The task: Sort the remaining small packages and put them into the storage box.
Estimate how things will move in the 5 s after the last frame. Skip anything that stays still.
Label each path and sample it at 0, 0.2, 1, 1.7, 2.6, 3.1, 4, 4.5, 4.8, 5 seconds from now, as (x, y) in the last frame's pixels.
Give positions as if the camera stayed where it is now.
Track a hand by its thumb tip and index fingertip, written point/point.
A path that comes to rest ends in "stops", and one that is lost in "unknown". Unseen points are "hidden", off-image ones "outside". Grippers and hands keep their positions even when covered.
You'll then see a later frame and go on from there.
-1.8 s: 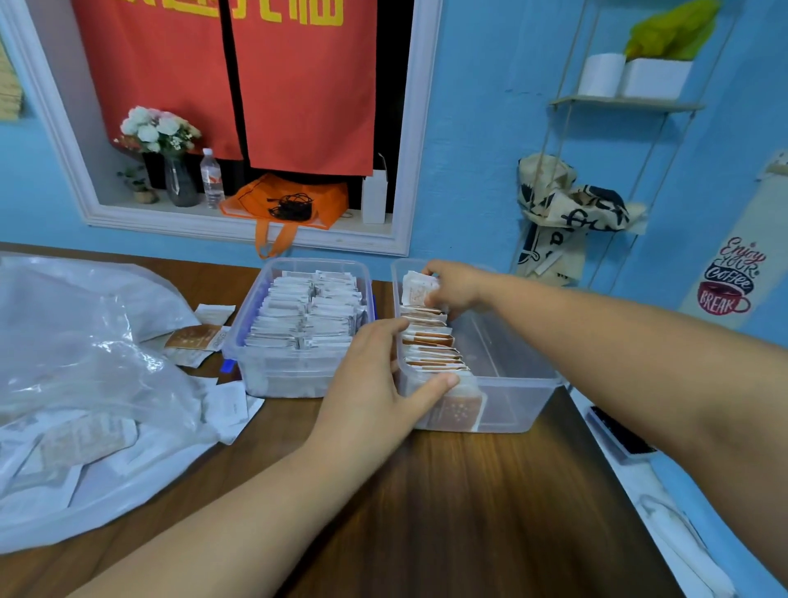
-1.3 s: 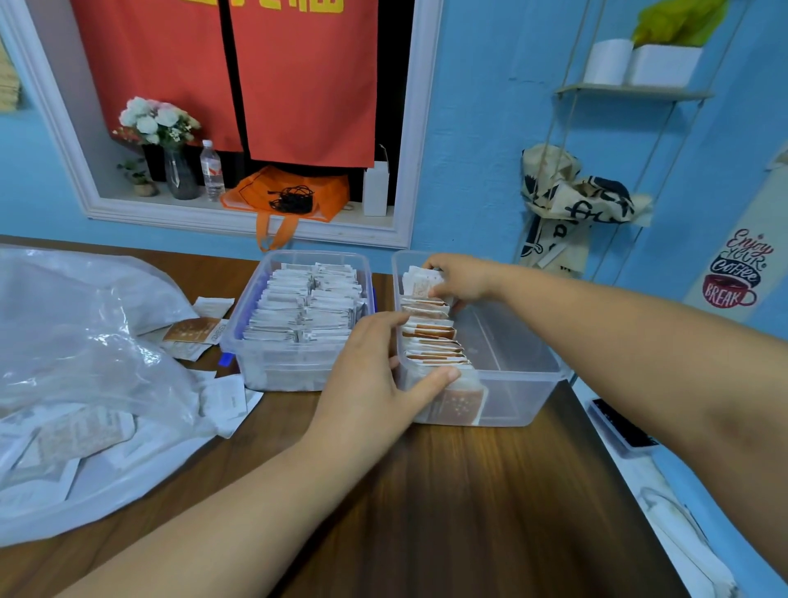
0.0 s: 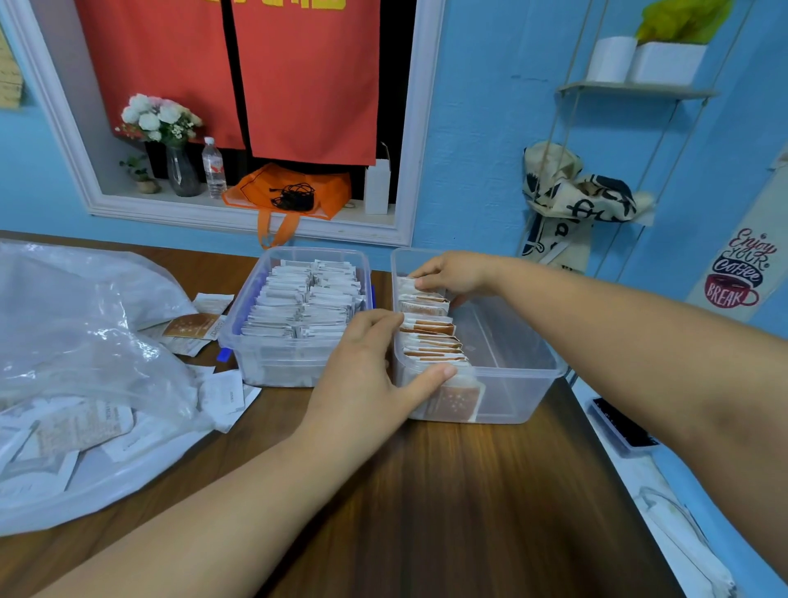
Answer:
translucent plastic bag: (89, 367) (89, 367) (89, 367) (89, 367) (51, 372) outside stops
left hand: (451, 362)/(413, 295) (453, 362)/(413, 294) (448, 361)/(410, 299) outside/(1, 438) (5, 494)/(11, 442) outside outside outside outside outside
right hand: (416, 283)/(404, 283) (413, 280)/(420, 281) (415, 272)/(412, 266) (79, 515)/(77, 494) (24, 513)/(68, 443) (73, 427)/(82, 424) outside/(40, 413) outside/(61, 374) outside/(6, 423) outside/(27, 399)

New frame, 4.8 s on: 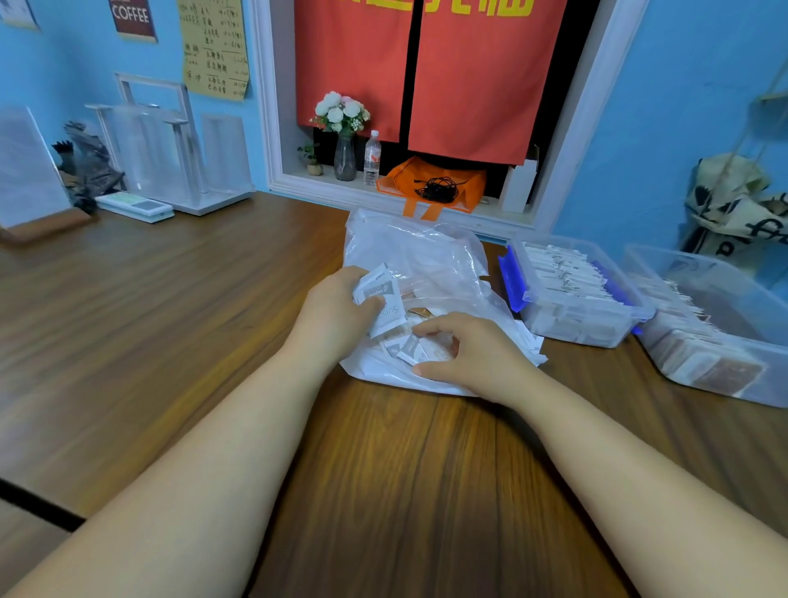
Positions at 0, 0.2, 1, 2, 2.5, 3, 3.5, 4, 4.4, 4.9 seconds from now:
bunch of white sachets: (380, 300) (380, 298) (381, 298) (379, 298) (393, 289) (554, 317) (656, 329) (561, 253) stops
small bunch of white sachets: hidden (420, 347) (429, 340) (423, 342) (459, 281) (611, 336) (700, 330) hidden hidden hidden
white sachet: hidden hidden hidden hidden hidden hidden hidden (612, 270) (600, 270) (595, 273)
left hand: (378, 290)/(381, 281) (378, 290)/(381, 280) (378, 290)/(382, 279) (376, 289)/(378, 283) (385, 276)/(396, 272) (550, 305)/(576, 303) (662, 339)/(659, 312) (559, 256)/(561, 238) stops
right hand: (409, 368)/(408, 325) (410, 369)/(409, 313) (411, 341)/(414, 328) (408, 349)/(427, 333) (468, 270)/(466, 264) (598, 325)/(625, 323) (686, 320)/(696, 313) (618, 266)/(612, 257) (603, 264)/(593, 259) (597, 275)/(589, 267)

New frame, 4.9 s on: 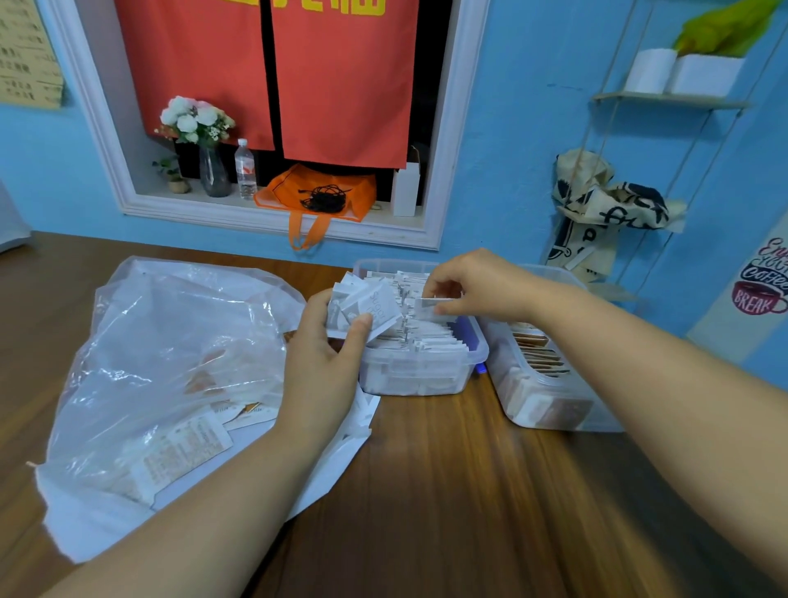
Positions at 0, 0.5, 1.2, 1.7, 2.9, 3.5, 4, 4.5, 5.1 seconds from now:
bunch of white sachets: (364, 307) (363, 308) (362, 307) (346, 302) (327, 301) (329, 302) (343, 304) (364, 309) (349, 306)
white sachet: hidden hidden (375, 303) (389, 282) (380, 316) (380, 322) hidden hidden hidden
white sachet: hidden hidden hidden hidden hidden (333, 308) (355, 308) (388, 311) (431, 312)
left hand: (367, 310)/(361, 288) (368, 310)/(359, 286) (365, 309)/(356, 285) (339, 300)/(348, 279) (320, 298)/(321, 283) (321, 300)/(324, 283) (355, 302)/(349, 290) (355, 304)/(369, 294) (332, 296)/(347, 291)
right hand: (434, 311)/(424, 304) (429, 313)/(422, 309) (410, 279)/(410, 287) (393, 280)/(400, 270) (379, 309)/(385, 307) (365, 314)/(363, 310) (353, 294)/(356, 283) (390, 300)/(380, 290) (429, 303)/(420, 298)

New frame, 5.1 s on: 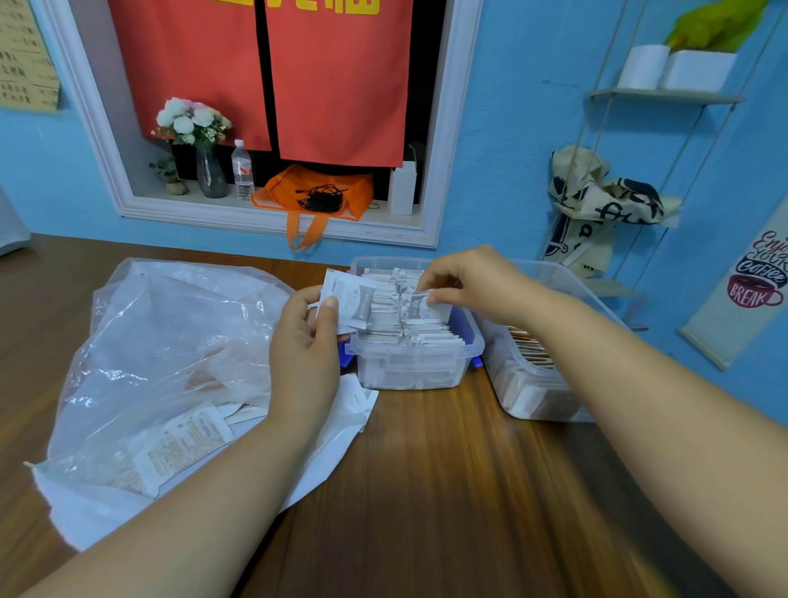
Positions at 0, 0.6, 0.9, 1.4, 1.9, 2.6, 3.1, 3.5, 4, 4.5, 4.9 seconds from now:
bunch of white sachets: (346, 302) (348, 302) (349, 302) (354, 305) (341, 307) (332, 305) (333, 306) (335, 305) (352, 304) (377, 310) (378, 315)
white sachet: hidden hidden hidden (359, 306) (384, 294) (389, 300) (383, 317) (381, 321) hidden hidden hidden
left hand: (330, 292)/(344, 287) (332, 294)/(344, 287) (332, 294)/(344, 287) (341, 296)/(346, 293) (322, 292)/(335, 292) (313, 294)/(320, 292) (314, 295)/(322, 293) (316, 295)/(322, 293) (337, 296)/(347, 290) (346, 312)/(364, 301) (346, 313)/(364, 302)
right hand: (426, 299)/(416, 293) (421, 300)/(410, 291) (422, 314)/(417, 313) (399, 293)/(400, 300) (387, 291)/(367, 275) (387, 299)/(381, 283) (369, 310)/(371, 305) (372, 315)/(368, 314) (358, 302)/(350, 289) (383, 309)/(380, 298) (380, 311)/(379, 309)

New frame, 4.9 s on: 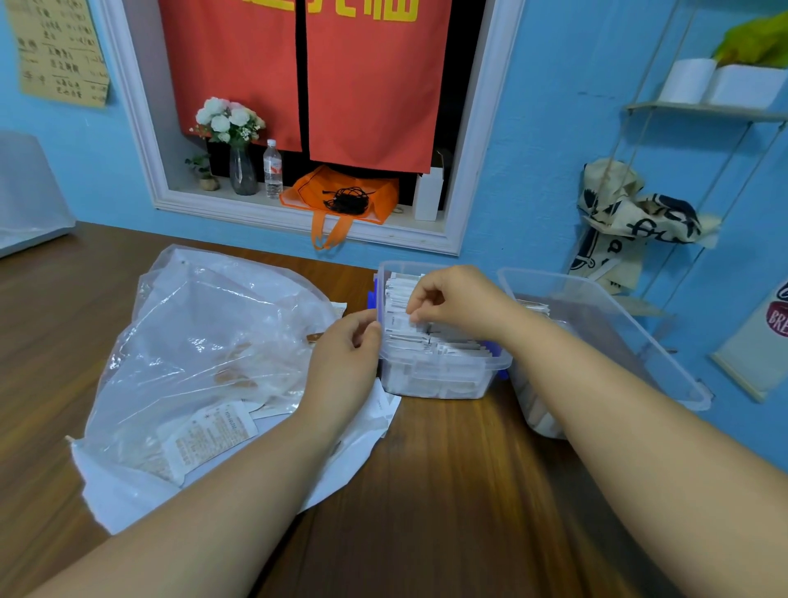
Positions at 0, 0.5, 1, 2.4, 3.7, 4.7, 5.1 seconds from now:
translucent plastic bag: (219, 375) (219, 375) (219, 375) (220, 352) (213, 383) stops
bunch of brown and white sachets: hidden hidden hidden (230, 426) (252, 420) (248, 407) (156, 360)
left hand: (374, 317)/(393, 307) (374, 318)/(393, 306) (357, 295)/(369, 271) (115, 305)/(140, 311) (232, 425)/(243, 397) (252, 411)/(245, 382) (161, 351)/(143, 334)
right hand: (407, 317)/(406, 314) (406, 325)/(403, 324) (368, 319)/(355, 305) (283, 325)/(278, 320) (291, 445)/(296, 446) (293, 423)/(307, 400) (321, 423)/(310, 418)

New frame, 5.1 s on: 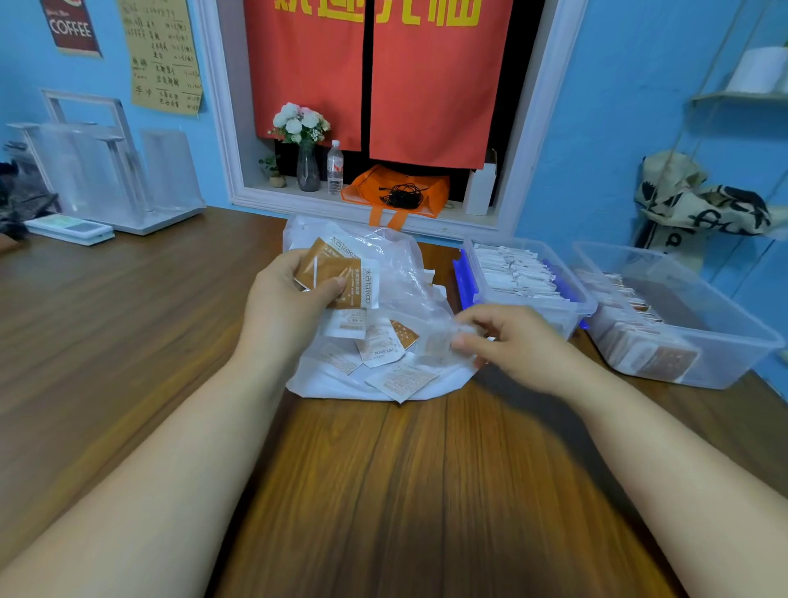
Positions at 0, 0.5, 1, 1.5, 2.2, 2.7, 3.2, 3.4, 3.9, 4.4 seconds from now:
bunch of brown and white sachets: (339, 281) (417, 323) (368, 291) (585, 363) (616, 377) (606, 391) (598, 401) (591, 399) stops
left hand: (344, 274)/(341, 256) (426, 314)/(427, 303) (368, 278)/(368, 267) (565, 347)/(579, 331) (616, 392)/(619, 350) (603, 420)/(608, 338) (596, 425)/(596, 358) (595, 419)/(595, 358) (560, 349)/(570, 355) (541, 372)/(559, 372)
right hand: (449, 340)/(442, 335) (431, 328)/(450, 317) (413, 358)/(405, 359) (611, 360)/(623, 347) (635, 352)/(630, 331) (635, 354)/(635, 337) (619, 368)/(601, 352) (586, 400)/(584, 339) (584, 416)/(574, 366) (595, 415)/(591, 373)

